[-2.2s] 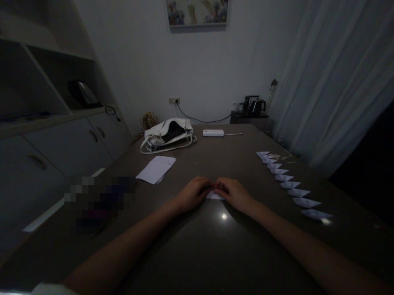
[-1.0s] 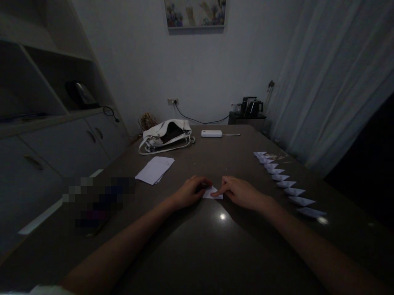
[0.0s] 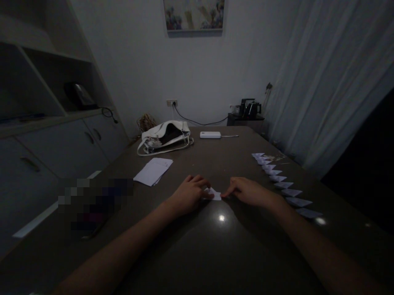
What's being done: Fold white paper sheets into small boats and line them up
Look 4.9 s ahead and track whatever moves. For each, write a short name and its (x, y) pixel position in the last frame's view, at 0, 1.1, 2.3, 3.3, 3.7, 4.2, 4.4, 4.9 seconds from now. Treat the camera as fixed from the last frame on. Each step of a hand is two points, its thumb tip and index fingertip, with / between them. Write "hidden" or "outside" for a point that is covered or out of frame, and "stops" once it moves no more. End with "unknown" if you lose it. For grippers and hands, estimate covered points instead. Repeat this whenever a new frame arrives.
folded white paper: (214, 194) (218, 204) (216, 207) (214, 208) (217, 205) stops
left hand: (205, 197)/(215, 198) (203, 208)/(215, 210) (204, 203)/(216, 206) stops
right hand: (234, 191)/(222, 196) (220, 194)/(218, 194) (217, 206)/(220, 206) (218, 214)/(218, 213) (220, 202)/(219, 201) (220, 196)/(220, 195) (220, 193)/(220, 193) (221, 189)/(220, 189)

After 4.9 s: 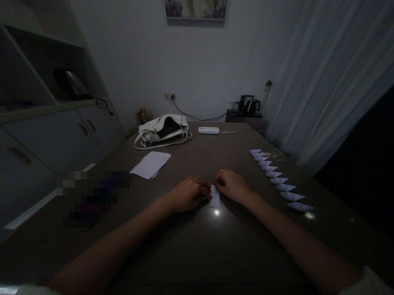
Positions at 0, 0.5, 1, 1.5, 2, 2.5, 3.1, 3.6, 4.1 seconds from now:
folded white paper: (215, 197) (213, 196) (211, 190) (210, 185) stops
left hand: (204, 197)/(213, 201) (200, 195)/(210, 197) (209, 193)/(210, 183) (210, 193)/(212, 176) (210, 193)/(214, 176) (209, 193)/(214, 176) (209, 190)/(215, 182) (210, 184)/(215, 183) (211, 183)/(215, 187)
right hand: (218, 183)/(217, 184) (216, 187)/(215, 185) (215, 183)/(217, 185) (215, 178)/(217, 180) (212, 182)/(211, 177) (211, 191)/(207, 170) (211, 186)/(208, 174) (212, 180)/(211, 178) (213, 179)/(211, 180)

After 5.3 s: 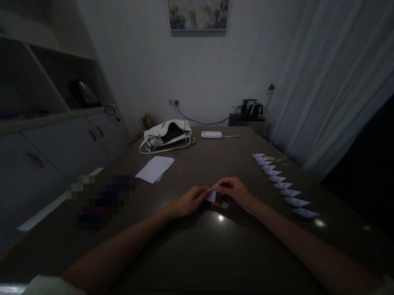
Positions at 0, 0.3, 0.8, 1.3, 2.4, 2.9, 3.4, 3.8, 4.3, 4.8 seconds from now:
left hand: (213, 190)/(216, 202) (212, 189)/(213, 198) (204, 184)/(202, 191) (208, 194)/(214, 192) (214, 205)/(214, 200) (214, 205)/(214, 199) (214, 204)/(214, 200) (214, 205)/(214, 200) stops
right hand: (213, 187)/(215, 190) (216, 185)/(218, 188) (218, 192)/(217, 194) (218, 195)/(219, 199) (218, 196)/(219, 196) (217, 201)/(219, 201) (217, 205)/(219, 204) (217, 212)/(218, 210) (216, 206)/(220, 205) (221, 195)/(219, 195)

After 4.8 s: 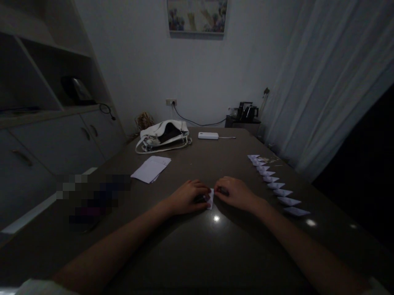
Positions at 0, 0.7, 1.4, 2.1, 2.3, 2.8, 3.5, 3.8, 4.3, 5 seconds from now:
folded white paper: (210, 198) (210, 199) (210, 201) (211, 200) (211, 200) (214, 202) (207, 197) (208, 188) (207, 191) (208, 188)
left hand: (210, 207)/(211, 199) (211, 208)/(210, 201) (211, 210)/(210, 201) (211, 213)/(211, 201) (211, 212)/(212, 201) (209, 206)/(212, 204) (206, 201)/(210, 196) (203, 188)/(202, 190) (206, 190)/(208, 188) (211, 197)/(215, 190)
right hand: (217, 194)/(215, 194) (216, 189)/(215, 190) (215, 192)/(212, 189) (219, 189)/(213, 190) (219, 190)/(214, 190) (219, 190)/(214, 191) (218, 190)/(213, 191) (214, 192)/(212, 191) (208, 191)/(208, 190) (208, 191)/(207, 190)

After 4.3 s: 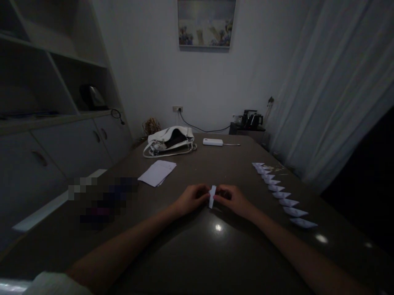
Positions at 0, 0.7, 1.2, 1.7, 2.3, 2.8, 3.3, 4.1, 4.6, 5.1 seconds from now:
left hand: (210, 196)/(213, 194) (216, 203)/(219, 196) (215, 202)/(220, 195) (214, 199)/(220, 193) (213, 200)/(219, 192) (213, 198)/(215, 190) (211, 200)/(217, 190) (210, 200)/(218, 192) (210, 197)/(216, 194) (211, 196)/(213, 190)

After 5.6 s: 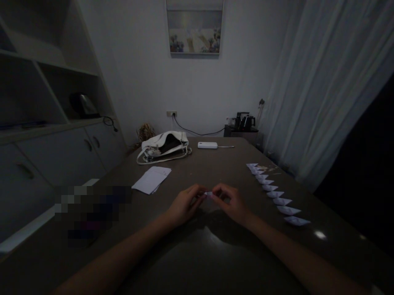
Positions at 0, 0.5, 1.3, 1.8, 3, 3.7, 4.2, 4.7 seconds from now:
folded white paper: (208, 196) (208, 200) (206, 202) (206, 203) (207, 207) (214, 207) (206, 193) (209, 193)
left hand: (204, 198)/(207, 195) (206, 196)/(205, 202) (207, 196)/(205, 197) (207, 196)/(205, 198) (209, 197)/(206, 198) (210, 199)/(209, 198) (201, 190)/(198, 188) (206, 196)/(203, 194)
right hand: (211, 196)/(212, 197) (211, 195)/(212, 197) (210, 197)/(212, 197) (209, 199)/(208, 196) (207, 199)/(209, 198) (208, 198)/(212, 196) (212, 193)/(209, 188) (215, 190)/(213, 186)

